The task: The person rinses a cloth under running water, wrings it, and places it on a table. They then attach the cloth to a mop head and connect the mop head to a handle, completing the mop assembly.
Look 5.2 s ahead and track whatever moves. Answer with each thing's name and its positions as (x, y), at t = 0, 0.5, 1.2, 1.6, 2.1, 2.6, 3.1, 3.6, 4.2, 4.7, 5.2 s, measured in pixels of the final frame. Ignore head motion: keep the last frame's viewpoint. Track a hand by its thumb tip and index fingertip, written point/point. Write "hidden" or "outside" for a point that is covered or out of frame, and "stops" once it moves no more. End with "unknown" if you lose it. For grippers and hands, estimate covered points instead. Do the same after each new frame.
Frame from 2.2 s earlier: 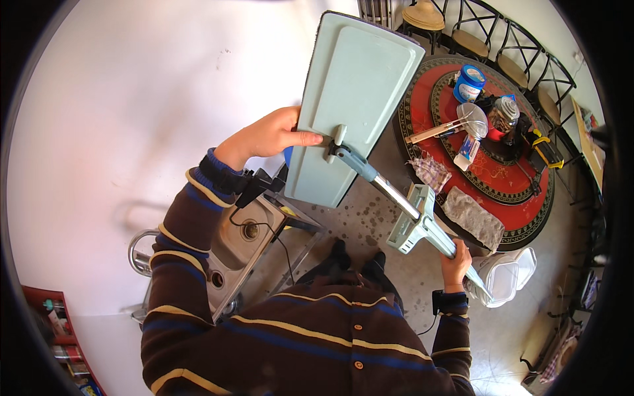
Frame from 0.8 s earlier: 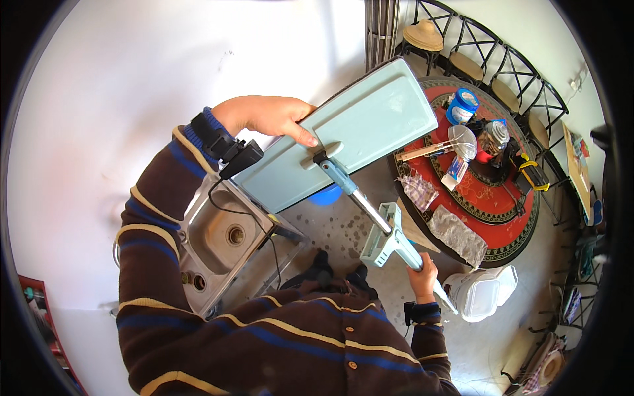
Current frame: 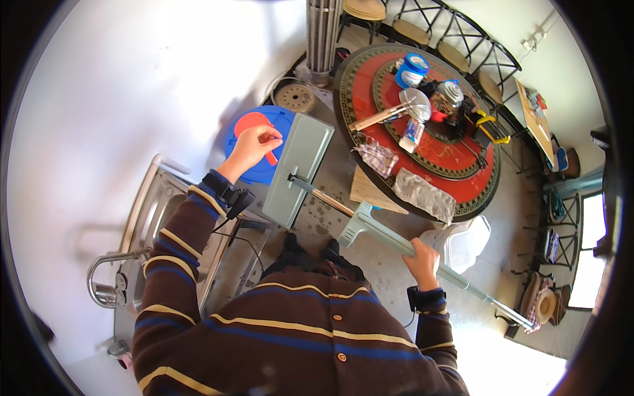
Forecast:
light blue flat mop: (401, 244) (419, 238) (435, 195) (407, 178) (349, 151) (344, 156) (393, 197) (389, 193) (317, 182) (256, 194) (240, 201)
left hand: (280, 143)/(279, 137) (376, 183)/(387, 183) (437, 204)/(444, 186) (409, 185)/(412, 172) (355, 159)/(355, 147) (356, 166)/(356, 147) (397, 206)/(399, 188) (345, 186)/(344, 171) (221, 244)/(221, 238) (174, 273)/(175, 267) (175, 291)/(176, 286)
right hand: (404, 255)/(413, 247) (390, 232)/(395, 223) (344, 200)/(342, 189) (335, 216)/(332, 203) (364, 195)/(363, 184) (372, 168)/(385, 135) (462, 166)/(457, 193) (410, 166)/(413, 182) (313, 170)/(320, 178) (259, 199)/(267, 198) (248, 206)/(254, 202)

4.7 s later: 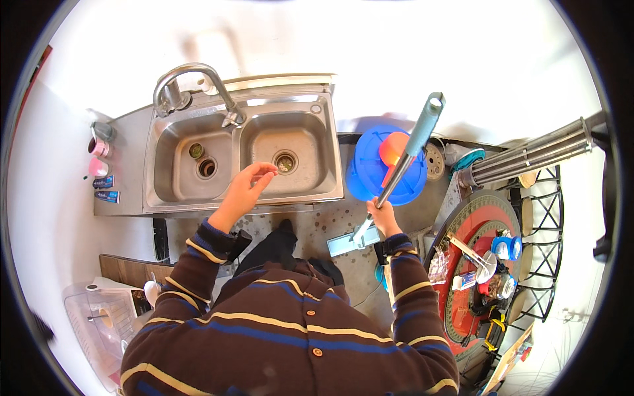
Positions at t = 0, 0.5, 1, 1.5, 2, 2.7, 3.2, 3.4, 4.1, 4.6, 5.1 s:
light blue flat mop: (378, 203) (357, 187) (357, 185) (348, 175) (349, 145) (334, 94) stops
chrome faucet lever: (227, 123) (227, 123) (227, 123) (227, 123) (227, 123) (227, 123) (229, 128) (228, 128) (195, 122) stops
left hand: (271, 175)/(275, 171) (244, 183)/(248, 179) (235, 196)/(237, 191) (229, 181)/(232, 176) (213, 191)/(215, 187) (173, 147)/(183, 143) (182, 127)/(190, 122) (188, 125)/(196, 120) (187, 131)/(197, 126) stops
right hand: (367, 203)/(371, 209) (350, 193)/(355, 195) (348, 193)/(352, 193) (347, 186)/(348, 179) (347, 158)/(349, 153) (277, 129)/(276, 118) (247, 127)/(248, 125) (246, 130)/(248, 128) (177, 137)/(175, 131) (192, 137)/(189, 132) (188, 126)/(185, 131)

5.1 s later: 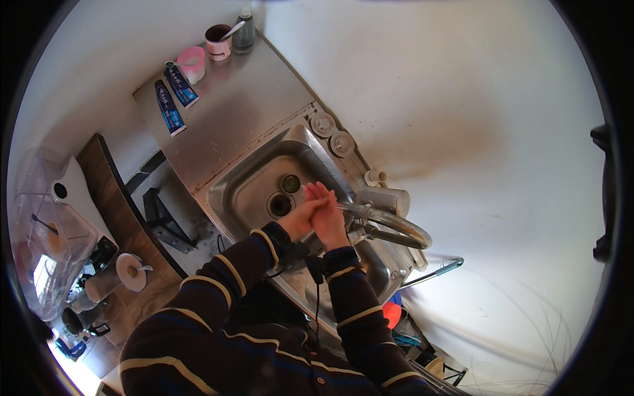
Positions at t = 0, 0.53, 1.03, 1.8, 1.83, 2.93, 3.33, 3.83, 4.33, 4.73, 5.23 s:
metal sink strainer with green scraps: (289, 183) (289, 183) (289, 183) (289, 183) (289, 183) (285, 201) (288, 203) (282, 203) (278, 205) stops
left hand: (324, 186)/(331, 195) (332, 191)/(341, 197) (325, 196)/(334, 199) (312, 196)/(314, 202) (309, 197)/(310, 201) (274, 212)/(288, 197) (296, 200)/(299, 199) (282, 196)/(285, 196) (263, 218)/(262, 218) (262, 219)/(262, 217) (274, 217)/(269, 217)
right hand: (328, 191)/(319, 184) (325, 187)/(322, 183) (325, 200)/(333, 193) (301, 210)/(298, 209) (301, 210)/(298, 210) (318, 237)/(315, 235) (320, 237)/(317, 235) (339, 250)/(330, 249) (350, 252)/(339, 248) (347, 253)/(336, 251) (345, 259)/(336, 257)

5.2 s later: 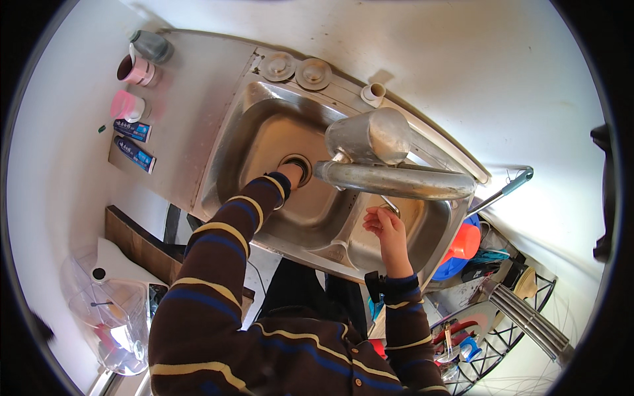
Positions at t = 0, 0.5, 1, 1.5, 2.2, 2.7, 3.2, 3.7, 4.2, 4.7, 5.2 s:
metal sink strainer with green scraps: (296, 169) (296, 170) (308, 176) (322, 212) (380, 245) (386, 215) stops
metal sink strainer with pale scraps: (388, 216) (388, 216) (388, 216) (382, 212) (412, 225) (442, 256) (405, 268) (345, 255) (341, 252) (304, 197) (298, 170)
green vegetable scrap: hidden hidden hidden hidden hidden hidden (404, 263) (342, 249) (342, 247) (385, 235) hidden
left hand: (298, 184)/(294, 185) (304, 169)/(304, 170) (300, 180)/(302, 178) (299, 234)/(312, 226) (364, 256)/(368, 254) (385, 223)/(384, 222) (397, 283)/(414, 249) (343, 274)/(355, 227) (337, 266)/(355, 235) (303, 214)/(307, 180) (296, 183)/(295, 157)
right hand: (381, 210)/(370, 211) (424, 222)/(414, 219) (414, 227)/(410, 224) (369, 219)/(374, 212) (415, 229)/(416, 224) (443, 264)/(444, 259) (408, 281)/(408, 278) (360, 273)/(349, 262) (353, 270)/(345, 252) (395, 263)/(391, 245) (413, 264)/(412, 252)

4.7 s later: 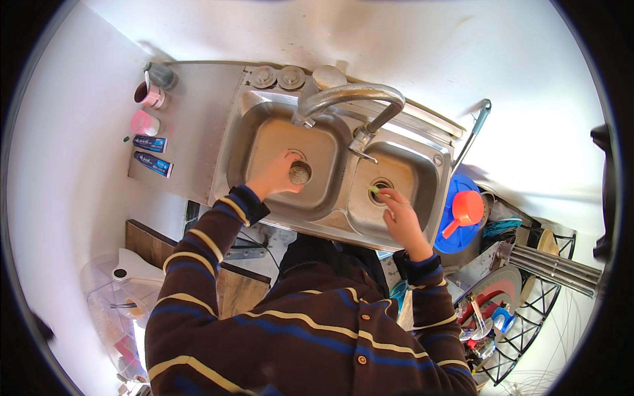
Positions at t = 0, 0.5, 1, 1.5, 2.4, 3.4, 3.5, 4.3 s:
chrome faucet lever: (365, 155) (365, 155) (365, 155) (361, 154) (355, 140) (360, 154) (360, 152) (368, 156)
left hand: (301, 188)/(300, 159) (295, 174)/(291, 153) (289, 141)/(289, 143) (295, 126)/(303, 125) (277, 128)/(284, 131) (300, 127)/(316, 123) (301, 130)/(315, 127) (306, 163)/(304, 158)
right hand: (389, 212)/(380, 196) (410, 217)/(406, 206) (383, 179)/(384, 168) (374, 163)/(372, 161) (299, 123)/(295, 128) (367, 163)/(370, 158) (370, 161)/(374, 157) (439, 193)/(443, 209)

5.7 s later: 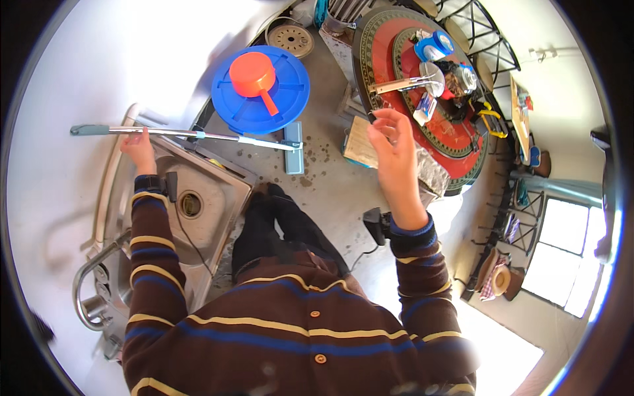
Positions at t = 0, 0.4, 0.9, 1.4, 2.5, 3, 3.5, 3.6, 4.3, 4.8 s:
light blue flat mop: (193, 134) (211, 123) (345, 155) (466, 268) (462, 227) (460, 210) (464, 216) (466, 218) (497, 230) (485, 236)
pink plaid cloth: hidden (392, 123) (392, 123) (392, 123) (391, 121) (384, 126) (520, 156) (542, 173) (502, 219) (456, 181)
left hand: (145, 127)/(129, 133) (196, 113)/(193, 112) (332, 141)/(325, 143) (431, 239)/(425, 236) (391, 140)/(395, 127) (377, 132)/(382, 126) (516, 154)/(518, 144) (537, 175)/(539, 164) (498, 225)/(503, 210) (453, 176)/(453, 171)
right hand: (370, 132)/(377, 116) (388, 186)/(393, 176) (409, 238)/(413, 232) (418, 271)/(419, 266) (438, 225)/(441, 225) (436, 213)/(439, 215) (437, 213)/(440, 214) (439, 212)/(442, 213) (450, 213)/(453, 214) (462, 228)/(463, 227)

